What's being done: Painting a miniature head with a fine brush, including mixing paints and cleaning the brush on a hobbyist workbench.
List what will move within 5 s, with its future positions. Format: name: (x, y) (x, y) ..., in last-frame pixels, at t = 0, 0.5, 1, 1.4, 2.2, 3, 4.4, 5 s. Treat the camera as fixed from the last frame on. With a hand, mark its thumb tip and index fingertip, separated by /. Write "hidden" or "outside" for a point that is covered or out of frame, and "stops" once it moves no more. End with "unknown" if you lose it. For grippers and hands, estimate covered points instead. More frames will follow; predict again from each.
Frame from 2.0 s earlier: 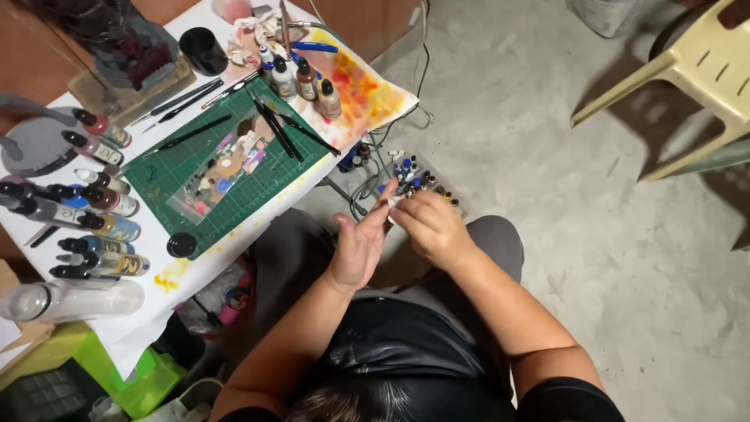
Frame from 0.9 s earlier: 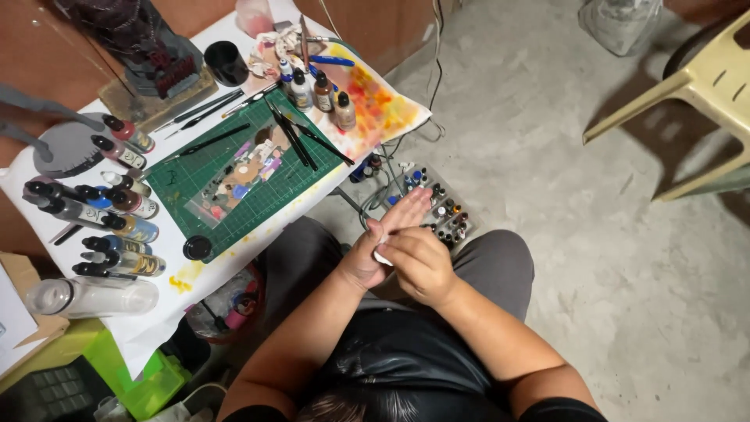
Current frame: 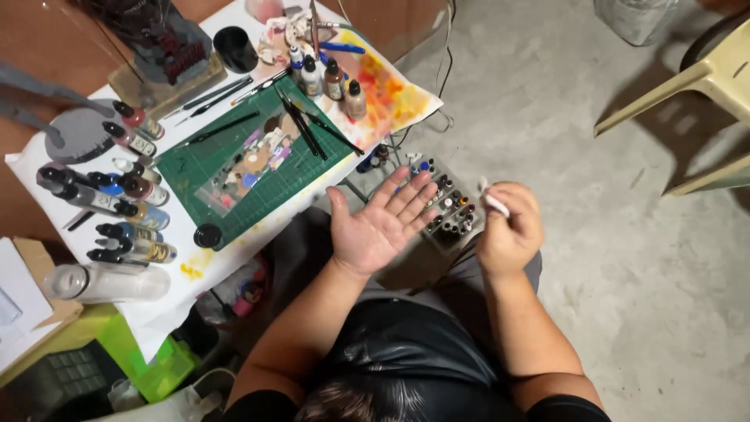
small crumpled white tissue: (495, 202) (469, 205) hidden hidden (501, 191) (439, 213) (433, 210) (438, 215)
left hand: (327, 186)/(406, 167) (324, 187)/(403, 176) (326, 204)/(411, 165) (347, 240)/(432, 180) (445, 285)/(466, 211) (433, 229)/(431, 203) (425, 214)/(435, 217) (435, 218)/(439, 218)
right hand: (491, 199)/(490, 191) (466, 199)/(463, 194) (422, 236)/(414, 220) (435, 242)/(420, 217) (492, 192)/(498, 183) (443, 210)/(444, 205) (434, 201)/(439, 193) (440, 199)/(448, 188)

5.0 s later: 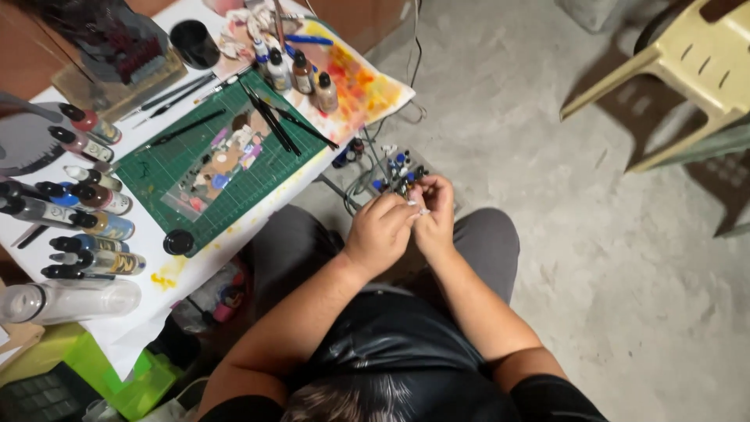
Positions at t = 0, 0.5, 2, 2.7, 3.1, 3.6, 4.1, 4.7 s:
small crumpled white tissue: (417, 207) (415, 197) (424, 194) (417, 198) (410, 200) (388, 201) (397, 199) (410, 197)
left hand: (415, 211)/(419, 211) (408, 198)/(412, 197) (415, 200)/(424, 197) (410, 207)/(422, 202) (404, 206)/(411, 202) (382, 188)/(387, 185) (395, 181)/(397, 179) (407, 182)/(411, 180)
right hand: (419, 191)/(426, 180) (412, 197)/(421, 180) (432, 196)/(424, 198) (424, 199)/(418, 203) (430, 198)/(423, 203) (437, 196)/(425, 189) (446, 220)/(414, 189) (463, 210)/(426, 181)

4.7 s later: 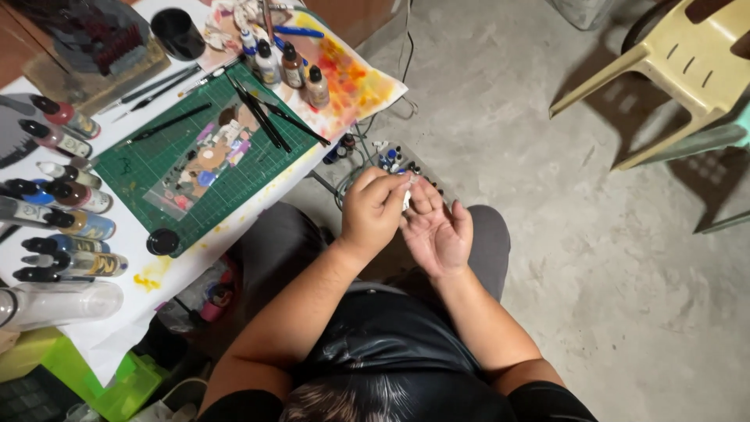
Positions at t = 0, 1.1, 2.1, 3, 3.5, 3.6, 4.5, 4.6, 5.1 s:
small crumpled white tissue: (407, 196) (415, 194) (401, 193) (405, 188) (403, 187) (403, 189) (399, 185) (397, 184) (386, 182)
left hand: (404, 180)/(408, 178) (416, 197)/(416, 185) (399, 190)/(399, 187) (403, 186)/(406, 183) (399, 181)/(403, 177) (399, 183)/(402, 180) (394, 180)/(398, 176) (406, 197)/(415, 194) (383, 173)/(385, 170)
right hand: (459, 209)/(422, 180) (419, 198)/(431, 184) (428, 221)/(417, 187) (447, 213)/(420, 187) (445, 210)/(418, 184) (443, 211)/(416, 185) (448, 209)/(416, 184) (452, 207)/(421, 181) (467, 210)/(440, 176)

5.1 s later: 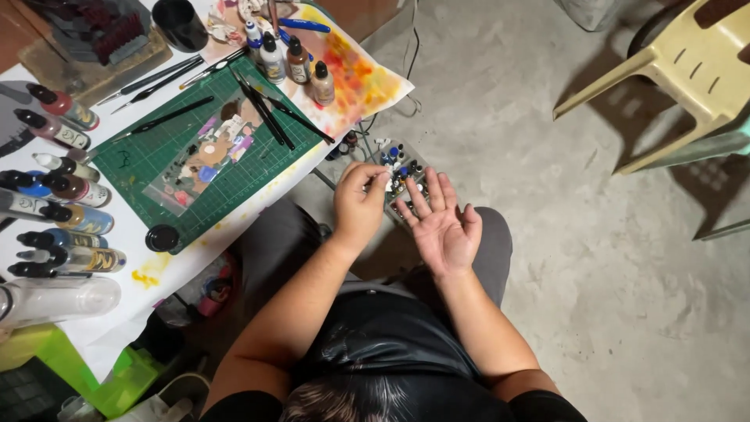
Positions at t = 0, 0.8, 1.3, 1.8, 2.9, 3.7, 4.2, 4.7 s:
small crumpled white tissue: (388, 181) (410, 184) (411, 185) (413, 187) hidden (411, 188) (412, 187) (403, 185)
left hand: (385, 171)/(387, 169) (405, 193)/(410, 190) (407, 188)/(411, 186) (411, 191)/(416, 189) (394, 182)/(396, 180) (404, 181)/(407, 180) (407, 189)/(409, 188) (403, 186)/(402, 188)
right hand: (470, 211)/(443, 175) (447, 218)/(444, 180) (450, 216)/(445, 180) (458, 211)/(448, 179) (470, 210)/(449, 179) (465, 209)/(424, 191) (466, 210)/(427, 186) (463, 213)/(418, 185)

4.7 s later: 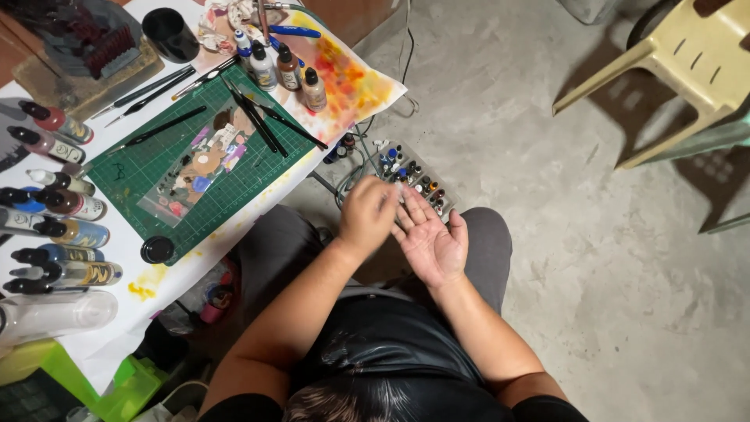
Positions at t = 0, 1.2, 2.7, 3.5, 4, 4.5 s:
small crumpled white tissue: (397, 190) (391, 213) (373, 234) (374, 244) (370, 241) (368, 238)
left hand: (397, 191)/(397, 193) (389, 204)/(390, 202) (366, 238)/(365, 237) (368, 247)/(369, 248) (367, 239)/(365, 238) (364, 232)/(366, 236)
right hand: (458, 215)/(413, 189) (477, 206)/(451, 210) (380, 238)/(372, 226) (380, 240)/(374, 241) (373, 243)/(374, 245) (369, 245)/(366, 229)

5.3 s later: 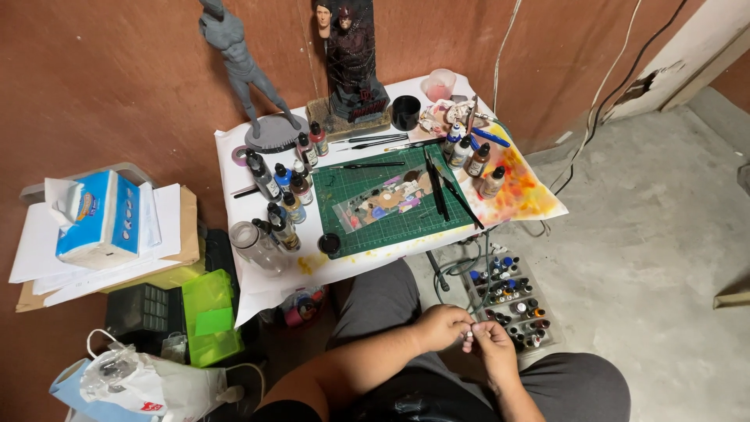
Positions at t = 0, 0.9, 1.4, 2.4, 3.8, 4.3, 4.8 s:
small crumpled white tissue: (470, 333) (481, 318) (404, 198) (343, 154) stops
clear plastic bottle: (257, 247) (257, 247) (257, 247) (257, 247) (257, 247) (272, 262) (314, 291)
round black bottle cap: (328, 244) (328, 244) (328, 244) (328, 244) (328, 244) (333, 243) (343, 274)
left hand: (469, 327)/(473, 328) (468, 316)/(479, 305) (457, 305)/(463, 310) (453, 311)/(462, 320) (290, 261)/(232, 254) (289, 263)/(251, 252) (318, 305)/(304, 272)
right hand: (476, 326)/(474, 331) (489, 320)/(489, 322) (408, 206)/(414, 195) (476, 284)/(462, 286) (327, 261)/(333, 225) (331, 260)/(335, 219) (344, 285)/(334, 256)

